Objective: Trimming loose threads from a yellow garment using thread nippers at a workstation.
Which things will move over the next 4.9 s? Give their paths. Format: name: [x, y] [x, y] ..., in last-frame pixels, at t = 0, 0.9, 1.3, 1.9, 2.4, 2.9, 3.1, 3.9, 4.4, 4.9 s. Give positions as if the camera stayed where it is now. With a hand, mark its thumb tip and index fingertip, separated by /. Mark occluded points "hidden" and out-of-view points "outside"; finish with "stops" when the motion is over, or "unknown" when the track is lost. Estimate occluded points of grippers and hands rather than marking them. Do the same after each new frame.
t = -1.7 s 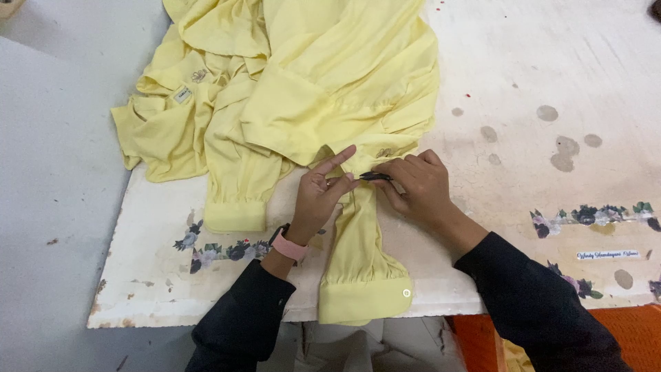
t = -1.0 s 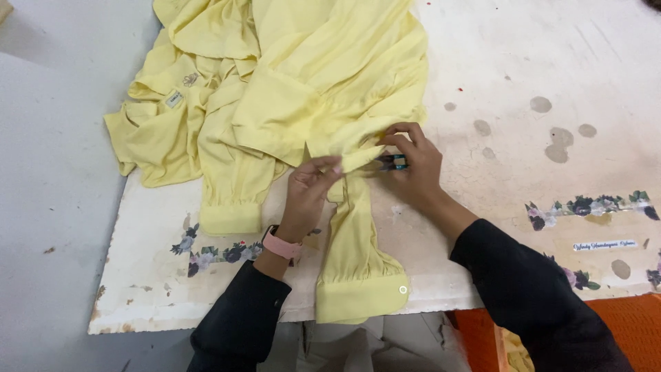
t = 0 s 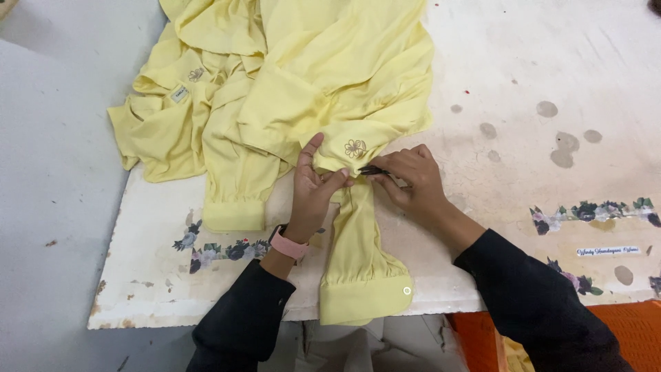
yellow embroidered shirt: [341, 77] [349, 62] [350, 120] [547, 34] [511, 116] [495, 115] [497, 118] [491, 122] [497, 125] [485, 122]
black and teal thread nippers: [376, 172] [412, 182] [433, 188] [418, 162] [407, 145] [401, 163] [394, 167] [382, 176] [392, 170] [402, 165]
left hand: [346, 169]/[321, 137] [409, 218]/[373, 146] [79, 56]/[26, 9] outside [327, 144]/[306, 118] [353, 167]/[347, 141] [355, 165]/[355, 140] [353, 168]/[350, 140] [349, 165]/[349, 143] [317, 145]/[310, 129]
right hand: [370, 176]/[368, 163] [381, 143]/[415, 117] [411, 192]/[413, 191] outside [391, 157]/[399, 124] [383, 170]/[395, 147] [382, 174]/[389, 155] [378, 180]/[378, 168] [380, 175]/[384, 159] [388, 173]/[395, 153]

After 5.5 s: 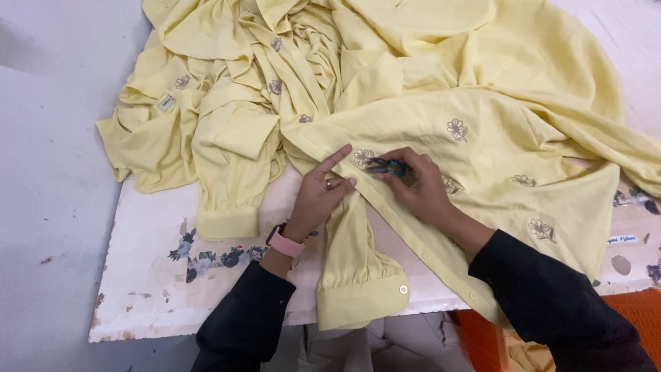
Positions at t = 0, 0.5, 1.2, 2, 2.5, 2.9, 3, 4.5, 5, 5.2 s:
yellow embroidered shirt: [475, 119] [476, 118] [478, 121] [469, 122] [462, 119] [442, 125] [442, 124] [428, 130] [429, 127] [457, 102]
black and teal thread nippers: [386, 166] [375, 180] [380, 177] [396, 196] [401, 193] [392, 220] [390, 220] [392, 246] [468, 275] [459, 195]
left hand: [353, 182]/[346, 146] [355, 184]/[349, 145] [355, 187]/[348, 151] [341, 175]/[340, 155] [322, 166]/[318, 141] [298, 154]/[291, 131] [298, 153]/[291, 131] [275, 145]/[267, 125] [282, 150]/[271, 123] [368, 180]/[355, 131]
right hand: [375, 176]/[382, 157] [372, 184]/[372, 173] [373, 183]/[375, 169] [395, 198]/[398, 192] [399, 200]/[398, 188] [396, 223]/[397, 214] [392, 223]/[394, 215] [400, 241]/[394, 239] [451, 285]/[438, 272] [427, 194]/[425, 187]

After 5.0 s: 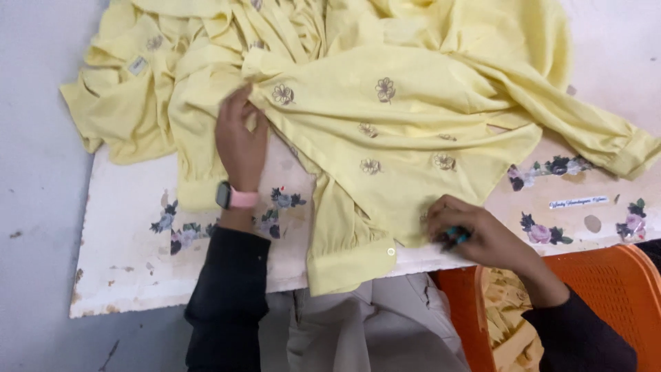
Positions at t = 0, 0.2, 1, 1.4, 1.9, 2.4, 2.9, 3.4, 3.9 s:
yellow embroidered shirt: [418, 88] [448, 59] [435, 50] [432, 53] [431, 53] [431, 52] [435, 51] [429, 55] [429, 55]
black and teal thread nippers: [453, 237] [448, 155] [389, 110] [373, 119] [358, 130] [371, 129] [369, 177] [365, 125] [382, 130]
left hand: [267, 115]/[255, 85] [358, 140]/[345, 88] [347, 127]/[328, 112] [345, 128]/[320, 112] [337, 136]/[321, 114] [347, 138]/[323, 111] [338, 128]/[314, 112] [344, 134]/[320, 114] [342, 130]/[321, 111]
right hand: [437, 247]/[425, 235] [416, 156]/[414, 149] [371, 117]/[379, 93] [366, 127]/[363, 103] [357, 135]/[353, 117] [360, 133]/[359, 116] [361, 162]/[358, 153] [369, 129]/[367, 115] [369, 134]/[372, 118]

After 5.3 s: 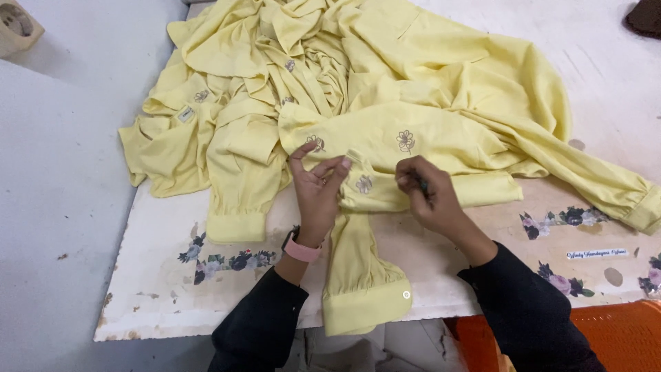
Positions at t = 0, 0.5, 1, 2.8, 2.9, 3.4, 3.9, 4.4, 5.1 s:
yellow embroidered shirt: [439, 114] [416, 122] [423, 122] [421, 134] [421, 135] [419, 134] [416, 134] [416, 132] [428, 136]
black and teal thread nippers: [421, 184] [520, 136] [417, 181] [446, 149] [444, 150] [445, 149] [443, 150] [446, 151] [418, 168]
left hand: [348, 162]/[314, 144] [267, 145]/[240, 138] [368, 202]/[371, 182] outside outside [345, 353]/[347, 348] outside [334, 276]/[346, 276] outside
right hand: [402, 180]/[395, 180] [489, 127]/[490, 126] [396, 179]/[397, 172] [431, 146]/[440, 153] [431, 146]/[438, 154] [431, 146]/[439, 151] [428, 146]/[440, 158] [432, 147]/[441, 153] [396, 168]/[403, 177]

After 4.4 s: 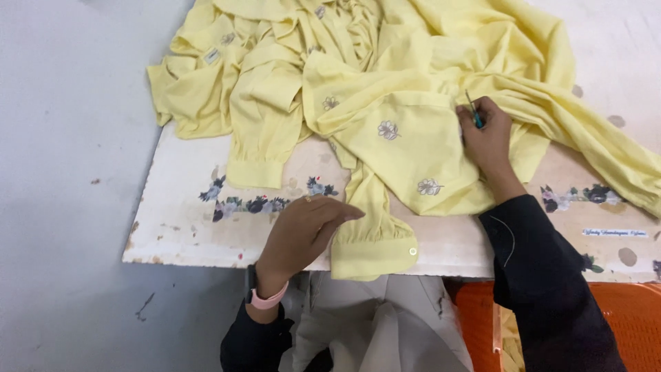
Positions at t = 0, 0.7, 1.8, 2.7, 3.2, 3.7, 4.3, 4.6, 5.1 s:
yellow embroidered shirt: [446, 91] [459, 91] [456, 79] [454, 75] stops
black and teal thread nippers: [475, 113] [443, 125] [443, 128] [421, 125] [414, 127] [435, 129] [418, 122] [407, 127] [408, 131]
left hand: [348, 216]/[360, 218] [614, 369]/outside [406, 151]/[392, 126] [390, 130]/[367, 110] [397, 141]/[376, 124] [407, 146]/[387, 134] [391, 139]/[366, 134] [390, 140]/[369, 135] [390, 145]/[375, 140]
right hand: [461, 108]/[469, 115] [421, 124]/[427, 134] [413, 119]/[418, 114] [408, 128]/[412, 117] [405, 128]/[408, 115] [411, 125]/[413, 121] [421, 120]/[422, 107] [419, 122]/[414, 121] [411, 133]/[407, 119]

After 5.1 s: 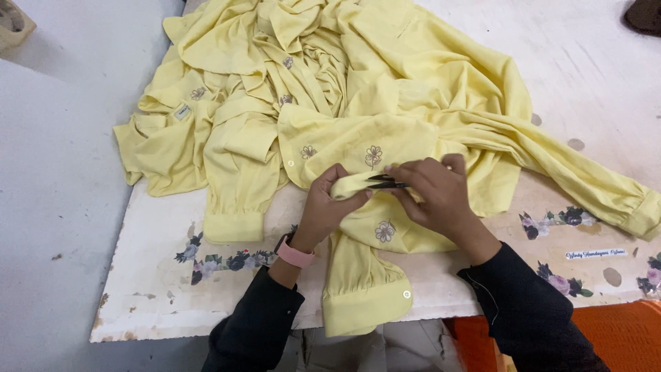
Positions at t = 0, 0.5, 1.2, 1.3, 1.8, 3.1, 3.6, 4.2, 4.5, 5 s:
yellow embroidered shirt: [421, 126] [428, 124] [424, 126] [424, 126] [425, 125] [451, 125] [465, 145] [427, 157] [439, 134] [440, 140]
black and teal thread nippers: [386, 182] [420, 170] [394, 175] [394, 176] [387, 176] [638, 120] outside [529, 147] [440, 160] [397, 195]
left hand: [370, 195]/[355, 190] [371, 195]/[344, 182] [370, 191]/[351, 176] [370, 192]/[351, 175] [372, 192]/[352, 173] [345, 177]/[348, 161] [282, 200]/[281, 183] [280, 194]/[274, 155] [380, 179]/[378, 152] [372, 175]/[376, 174]
right hand: [389, 182]/[384, 170] [420, 166]/[413, 161] [392, 179]/[390, 166] [393, 179]/[391, 167] [396, 172]/[391, 170] [616, 98]/[623, 89] outside [631, 105]/[632, 89] [412, 159]/[413, 126] [390, 178]/[388, 176]

